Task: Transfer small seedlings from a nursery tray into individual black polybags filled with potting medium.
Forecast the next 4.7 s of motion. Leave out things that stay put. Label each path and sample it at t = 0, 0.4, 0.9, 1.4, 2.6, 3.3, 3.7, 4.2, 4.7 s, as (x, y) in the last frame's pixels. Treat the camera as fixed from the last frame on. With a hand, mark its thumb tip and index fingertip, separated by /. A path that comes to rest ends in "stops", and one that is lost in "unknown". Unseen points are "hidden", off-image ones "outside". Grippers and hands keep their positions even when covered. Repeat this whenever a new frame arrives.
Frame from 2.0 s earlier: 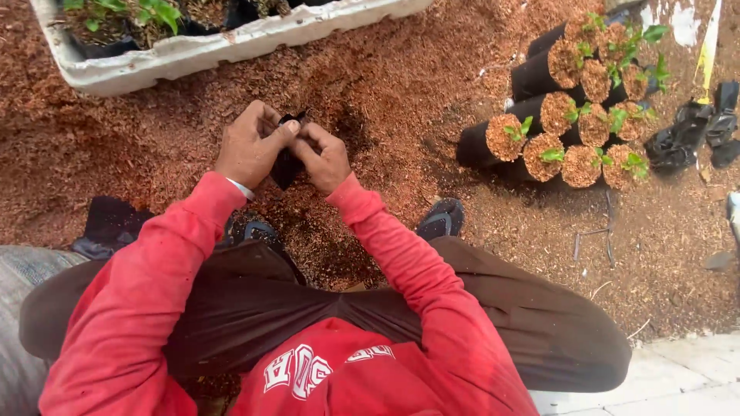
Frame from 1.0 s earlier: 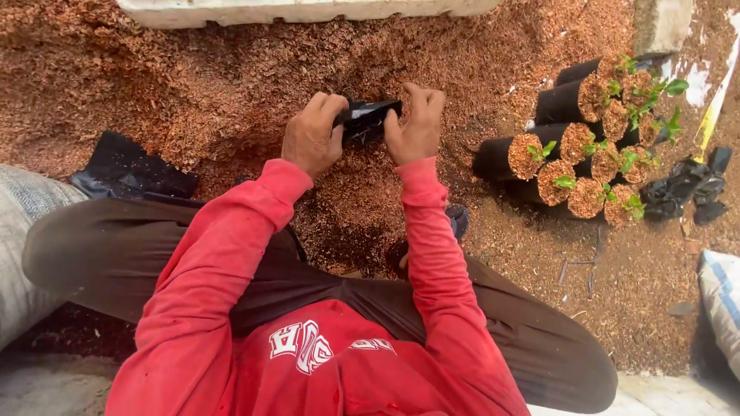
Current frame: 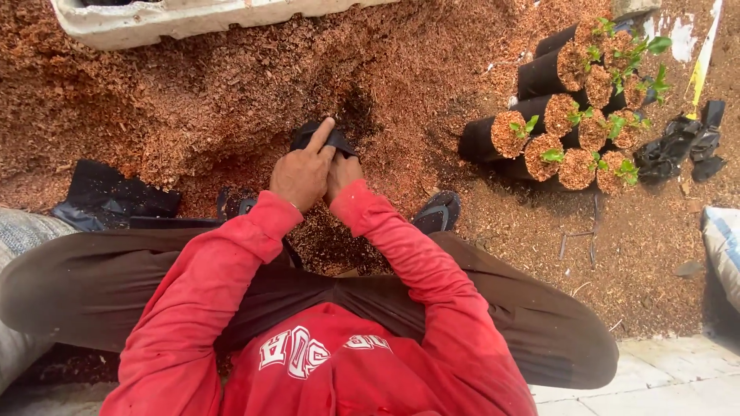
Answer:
black polybag: (324, 139) (290, 147) (309, 175) (349, 184) (362, 155) (355, 155) (358, 159) (367, 167) (365, 170)
left hand: (319, 162)/(325, 143) (269, 157)/(273, 136) (275, 173)/(285, 157) (322, 199)/(330, 171) (350, 170)/(338, 137) (341, 175)/(350, 137) (340, 182)/(351, 145) (346, 189)/(353, 154) (351, 177)/(348, 153)
right hand: (324, 170)/(325, 159) (331, 144)/(311, 140) (346, 222)/(325, 203) (363, 146)/(349, 137) (350, 131)/(349, 135) (400, 125)/(399, 111) (388, 160)/(395, 110) (382, 140)/(381, 116) (358, 161)/(354, 137)

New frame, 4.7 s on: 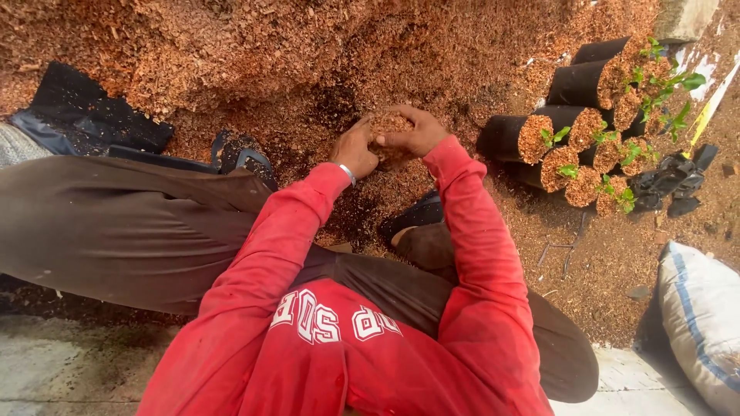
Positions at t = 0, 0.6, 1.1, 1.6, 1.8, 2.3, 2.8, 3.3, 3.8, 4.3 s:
black polybag: (387, 148) (373, 142) (371, 142) (371, 140) (375, 145) (380, 150) (372, 151) stops
left hand: (372, 151)/(373, 125) (354, 162)/(367, 117) (358, 163)/(354, 163) (354, 155)/(351, 154) (358, 158)/(355, 158) (367, 143)/(361, 132) (361, 146)/(361, 138) (368, 136)/(371, 139) (374, 135)/(375, 135) (364, 136)/(371, 128)
right hand: (385, 137)/(385, 109) (379, 137)/(373, 135) (366, 162)/(362, 160) (364, 158)/(356, 158) (373, 156)/(364, 153) (386, 151)/(377, 145) (385, 163)/(372, 155) (370, 161)/(366, 154) (364, 181)/(367, 178) (361, 166)/(363, 157)

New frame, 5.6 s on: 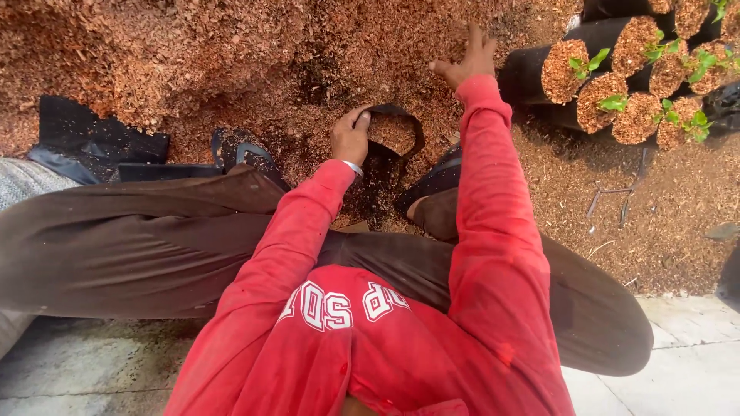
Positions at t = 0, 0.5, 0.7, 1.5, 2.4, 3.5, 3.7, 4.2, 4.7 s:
black polybag: (390, 139) (387, 142) (391, 143) (384, 144) (383, 120) (391, 100) (389, 103) (387, 124) (399, 118)
left hand: (366, 115)/(369, 112) (378, 109)/(382, 91) (381, 104)/(386, 91) (379, 114)/(387, 99) (383, 121)/(380, 98) (378, 113)/(379, 143) (376, 114)/(379, 136) (381, 120)/(357, 104) (398, 115)/(368, 95)
right hand: (436, 69)/(448, 39) (412, 83)/(422, 43) (398, 126)/(391, 94) (389, 163)/(400, 106) (393, 165)/(384, 129) (388, 112)/(381, 107) (390, 112)/(382, 105) (392, 98)/(391, 93) outside

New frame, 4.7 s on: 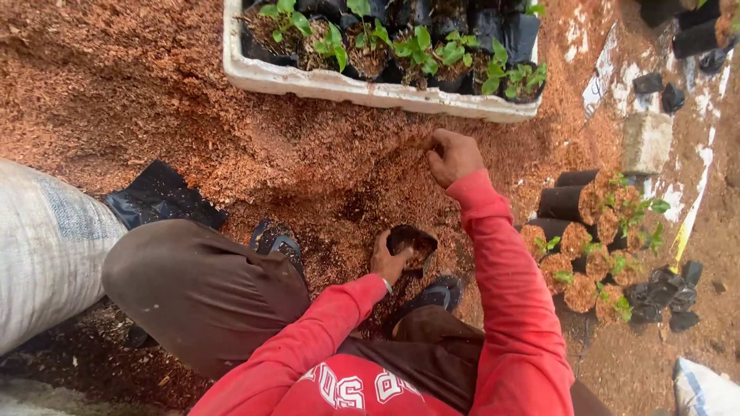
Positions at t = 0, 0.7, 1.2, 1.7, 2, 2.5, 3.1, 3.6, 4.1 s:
green seedling with root ball: hidden outside (440, 106) (409, 171) (397, 174) (406, 183) (418, 178) (442, 184) (458, 187)
small black nursery bag: hidden outside (412, 126) (392, 183) (380, 189) (378, 191) (393, 185) (416, 180) hidden
left hand: (409, 247)/(385, 228) (397, 248)/(378, 229) (387, 195)/(375, 172) (376, 191)/(374, 176) (370, 192)/(368, 180) (370, 193)/(372, 179) (384, 185)/(376, 178) (405, 168)/(402, 163) (389, 110)/(402, 110)
right hand: (432, 152)/(427, 148) (413, 6)/outside (415, 129)/(452, 111) (392, 209)/(419, 180) (407, 216)/(419, 180) (389, 203)/(411, 173) (417, 180)/(402, 175) (451, 178)/(437, 168) (472, 184)/(465, 176)

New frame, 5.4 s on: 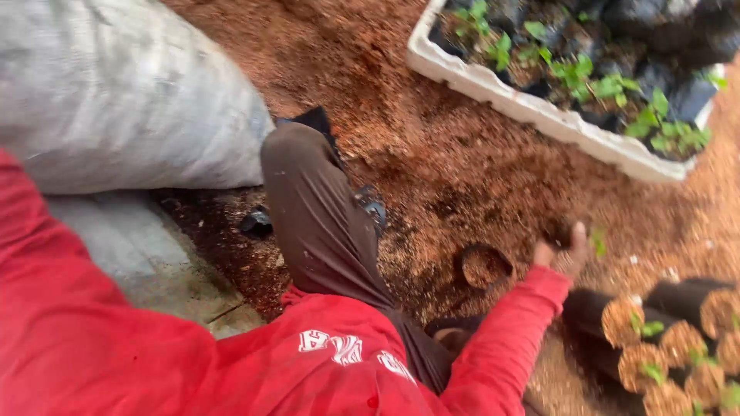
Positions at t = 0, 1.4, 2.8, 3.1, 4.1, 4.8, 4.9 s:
green seedling with root ball: (572, 237) (524, 216) (521, 288) (510, 275) (480, 266) stops
left hand: (573, 234)/(570, 225) (512, 213)/(515, 200) (468, 264)/(484, 256) (473, 267)/(500, 252) (476, 295)/(487, 256) (473, 291)/(494, 263) (472, 289)/(493, 264)
right hand: (553, 208)/(572, 198) (502, 223)/(531, 205) (510, 286)/(531, 276) (494, 279)/(519, 270) (484, 289)/(493, 275) (499, 297)/(499, 279) (499, 299)/(501, 286)

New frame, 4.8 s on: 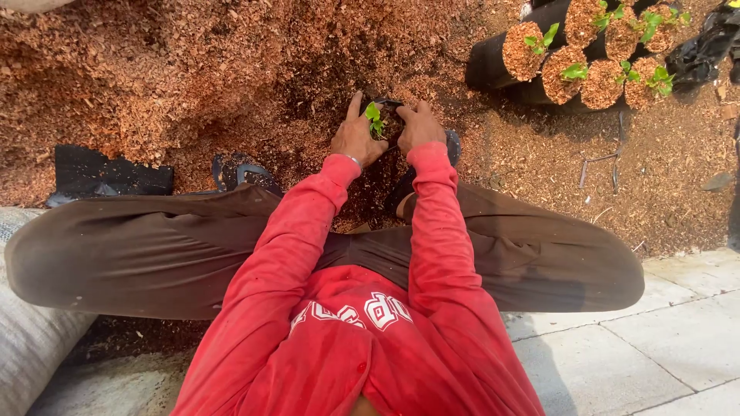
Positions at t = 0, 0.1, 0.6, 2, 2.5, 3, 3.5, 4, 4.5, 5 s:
black polybag: (386, 122) (385, 122) (380, 122) (388, 113) (374, 99) (384, 110) (385, 124) (386, 124) (375, 125) (379, 120)
green seedling with root ball: (376, 120) (375, 119) (377, 118) (369, 117) (364, 112) (364, 100) (372, 107) (373, 108) (369, 107) (367, 112)
left hand: (384, 148)/(378, 105) (381, 147)/(378, 106) (379, 146)/(382, 104) (381, 136)/(367, 109) (378, 131)/(364, 98) (380, 124)/(367, 90) (376, 128)/(363, 92) (371, 139)/(365, 102) (369, 138)/(360, 97) (373, 134)/(356, 93)
right hand: (410, 128)/(397, 111) (412, 128)/(405, 115) (410, 124)/(406, 116) (429, 87)/(418, 95) (371, 32)/(398, 41) (400, 66)/(394, 42) (392, 101)/(387, 102) (399, 99)/(392, 104) (393, 90)/(383, 103) (420, 59)/(401, 73)

